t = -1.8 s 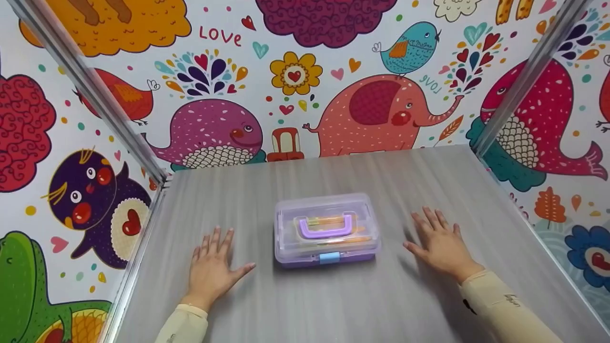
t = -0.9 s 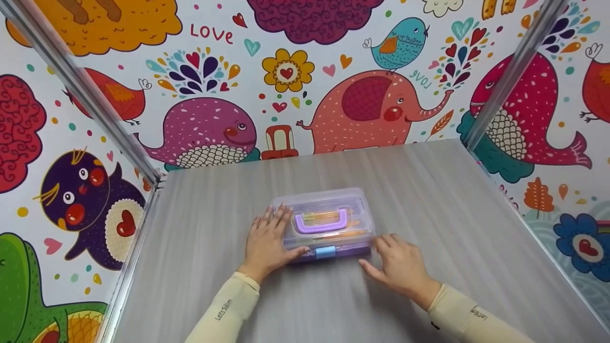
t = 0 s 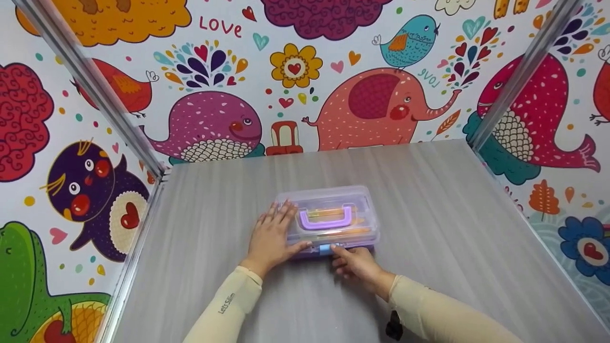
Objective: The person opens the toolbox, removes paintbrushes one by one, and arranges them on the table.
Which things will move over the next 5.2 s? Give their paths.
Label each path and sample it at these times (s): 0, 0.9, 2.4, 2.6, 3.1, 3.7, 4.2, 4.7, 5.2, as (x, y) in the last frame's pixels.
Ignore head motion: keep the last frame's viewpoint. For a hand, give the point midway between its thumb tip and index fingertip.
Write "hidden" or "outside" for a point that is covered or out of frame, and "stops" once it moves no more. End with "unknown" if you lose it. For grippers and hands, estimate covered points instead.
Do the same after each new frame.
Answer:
right hand: (332, 256) (332, 255) (331, 256) (332, 254) (333, 256) (335, 260) (338, 268) (380, 250) (372, 228)

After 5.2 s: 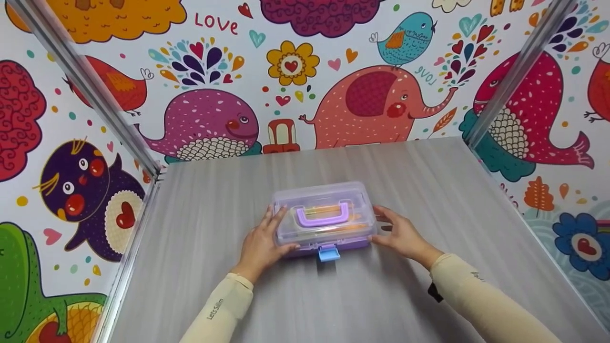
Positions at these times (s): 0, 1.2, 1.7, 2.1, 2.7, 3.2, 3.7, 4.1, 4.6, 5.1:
left hand: (292, 230) (284, 229) (282, 227) (282, 223) (281, 218) (279, 223) (281, 241) stops
right hand: (370, 226) (365, 222) (364, 220) (363, 218) (364, 218) (365, 217) (365, 214) (365, 210) (365, 206) (363, 195)

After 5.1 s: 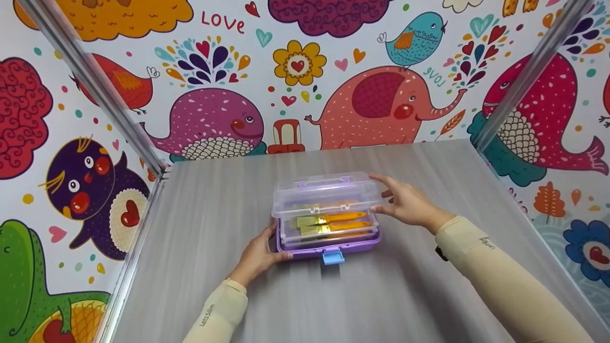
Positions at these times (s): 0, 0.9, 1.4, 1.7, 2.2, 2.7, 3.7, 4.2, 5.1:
purple toolbox with clear lid: (327, 216) (327, 211) (327, 208) (326, 208) stops
right hand: (369, 198) (366, 166) (370, 161) (372, 161) (367, 162) (362, 162) (358, 168) (358, 177) (368, 170)

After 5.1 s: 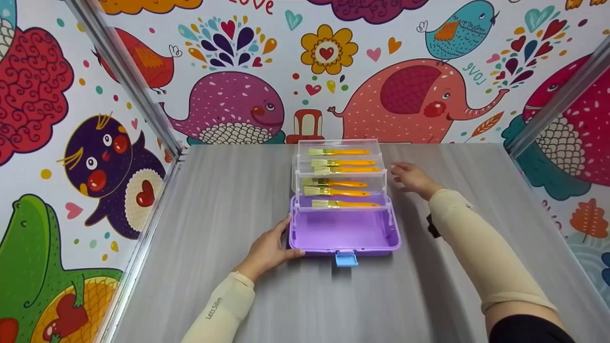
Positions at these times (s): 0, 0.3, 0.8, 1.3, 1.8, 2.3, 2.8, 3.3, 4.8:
orange-handled paintbrush: (338, 152) (338, 152) (338, 152) (339, 151) (338, 151) (338, 155) (339, 154) (340, 155) (398, 150)
right hand: (391, 170) (394, 160) (366, 155) (348, 153) (344, 153) (344, 155) (344, 156) (344, 158) (400, 161)

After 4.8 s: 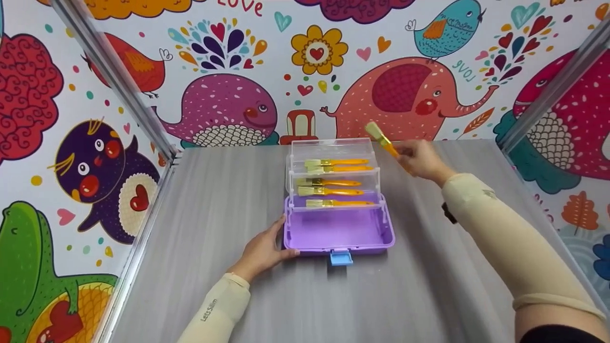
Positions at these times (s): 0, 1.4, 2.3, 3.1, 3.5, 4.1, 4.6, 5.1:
orange-handled paintbrush: (390, 148) (410, 212) stops
right hand: (392, 159) (411, 219) (409, 222) (414, 196) (389, 164) (352, 158) (341, 169) (339, 173)

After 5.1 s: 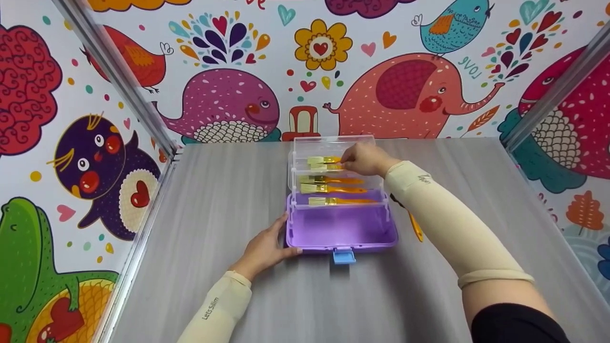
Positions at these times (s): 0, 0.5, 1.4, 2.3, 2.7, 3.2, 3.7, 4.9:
orange-handled paintbrush: (341, 166) (342, 167) (342, 166) (343, 166) (343, 165) (344, 158) (359, 147) (441, 188)
right hand: (342, 171) (343, 171) (346, 175) (347, 174) (347, 171) (346, 164) (362, 155) (439, 193)

